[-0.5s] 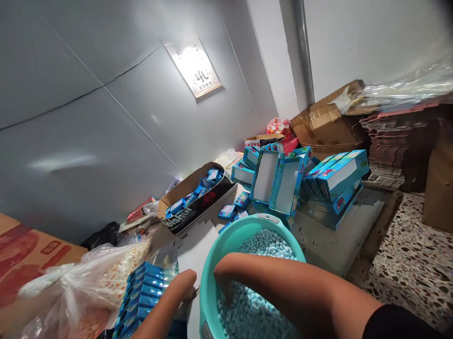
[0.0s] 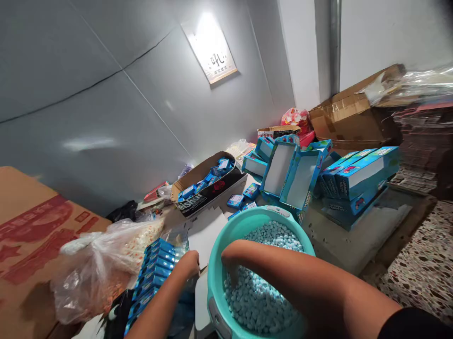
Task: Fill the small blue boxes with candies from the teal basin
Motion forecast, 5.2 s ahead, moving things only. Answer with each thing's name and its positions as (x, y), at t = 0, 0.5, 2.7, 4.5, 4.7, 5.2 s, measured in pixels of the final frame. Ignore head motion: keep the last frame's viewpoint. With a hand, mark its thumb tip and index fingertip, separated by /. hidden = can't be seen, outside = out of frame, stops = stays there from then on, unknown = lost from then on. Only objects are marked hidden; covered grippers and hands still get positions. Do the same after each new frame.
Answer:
small blue candy box: hidden hidden (199, 235) (216, 252) (200, 247) (205, 255)
left hand: (201, 270)/(199, 264) (206, 272)/(203, 268) (194, 235)/(180, 236) (205, 252)/(211, 243) (189, 253)/(196, 247) (207, 261)/(205, 247)
right hand: (215, 292)/(225, 276) (226, 297)/(230, 281) (228, 293)/(232, 287) unknown

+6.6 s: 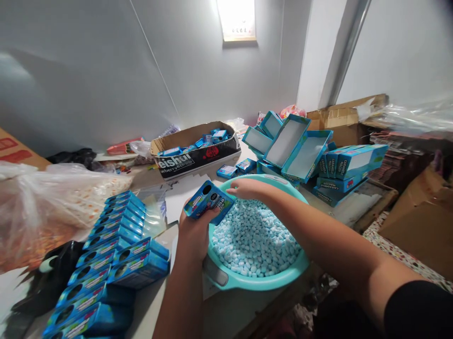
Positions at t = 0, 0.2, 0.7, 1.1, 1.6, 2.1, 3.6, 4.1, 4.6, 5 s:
small blue candy box: (211, 202) (211, 203) (211, 203) (213, 204) (211, 201) (220, 202) (215, 202) stops
left hand: (221, 207)/(207, 195) (222, 208)/(207, 196) (221, 208)/(209, 199) (221, 208)/(209, 197) (221, 206)/(206, 198) (228, 211)/(216, 201) (225, 206)/(209, 199) stops

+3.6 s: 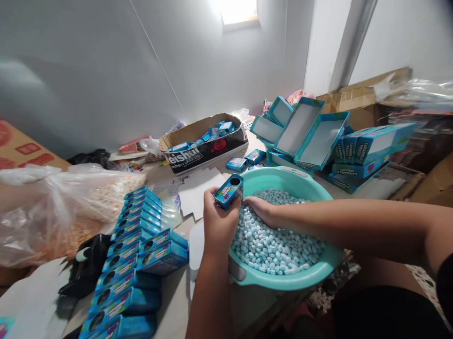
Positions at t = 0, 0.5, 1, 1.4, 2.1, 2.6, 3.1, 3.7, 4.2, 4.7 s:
small blue candy box: (229, 192) (230, 191) (230, 192) (230, 192) (229, 192) (223, 189) (219, 187) (234, 193) (236, 196) (237, 197)
handful of blue and white candies: hidden hidden hidden (242, 214) (244, 208) (246, 198) (252, 187) (241, 161) (244, 169) (245, 169)
left hand: (241, 196)/(223, 190) (241, 196)/(224, 190) (241, 196)/(223, 189) (241, 196)/(223, 189) (241, 196)/(223, 189) (237, 193)/(216, 189) (233, 192)/(211, 188) (242, 199)/(229, 190) stops
right hand: (240, 203)/(234, 212) (236, 204)/(229, 214) (234, 215)/(229, 215) (237, 237)/(228, 226) (236, 226)/(231, 221) (239, 211)/(239, 206) (244, 188)/(247, 183) (233, 152)/(238, 144) (234, 160)/(239, 155) (233, 162)/(239, 158)

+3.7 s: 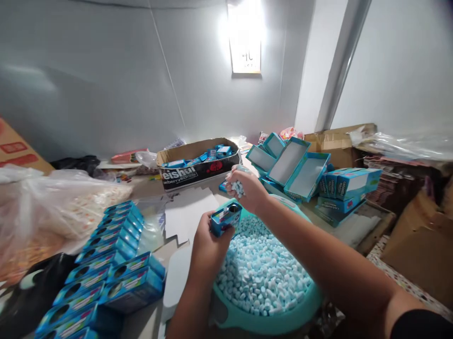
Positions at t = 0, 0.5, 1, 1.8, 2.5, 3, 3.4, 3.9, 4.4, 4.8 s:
right hand: (231, 179)/(235, 172) (231, 186)/(235, 181) stops

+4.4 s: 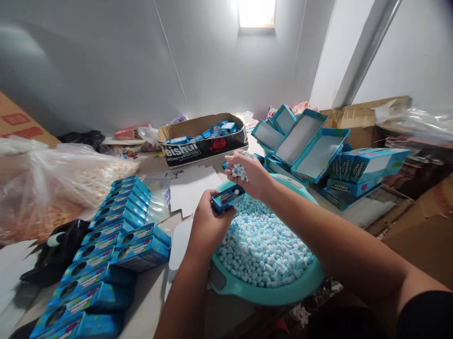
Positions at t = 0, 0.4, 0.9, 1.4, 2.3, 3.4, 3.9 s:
right hand: (226, 158)/(236, 159) (230, 151)/(233, 158) (232, 149)/(237, 160) stops

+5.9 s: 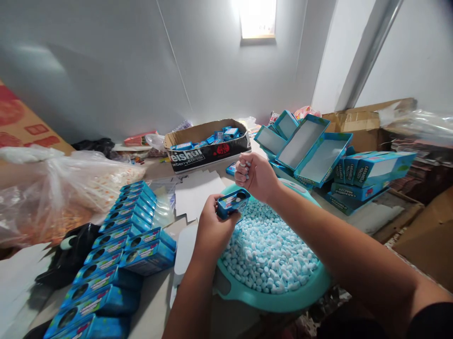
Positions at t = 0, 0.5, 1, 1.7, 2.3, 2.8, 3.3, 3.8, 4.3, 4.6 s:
handful of blue and white candies: (246, 171) (241, 174) (238, 175) (237, 175) (236, 174) (236, 172) (236, 171) hidden hidden hidden
left hand: (240, 212)/(227, 199) (241, 213)/(228, 198) (240, 212)/(228, 199) (239, 211)/(228, 198) (239, 211)/(227, 198) (238, 210)/(225, 197) (236, 209)/(223, 196) (235, 207)/(221, 194) (234, 204)/(221, 195) (234, 204)/(222, 195)
right hand: (240, 157)/(248, 164) (236, 158)/(244, 168) (236, 158)/(240, 167) (236, 157)/(232, 162) (235, 156)/(232, 164) (236, 154)/(233, 165) (234, 153)/(228, 165) (230, 153)/(224, 172) (227, 154)/(222, 177) (224, 154)/(220, 180)

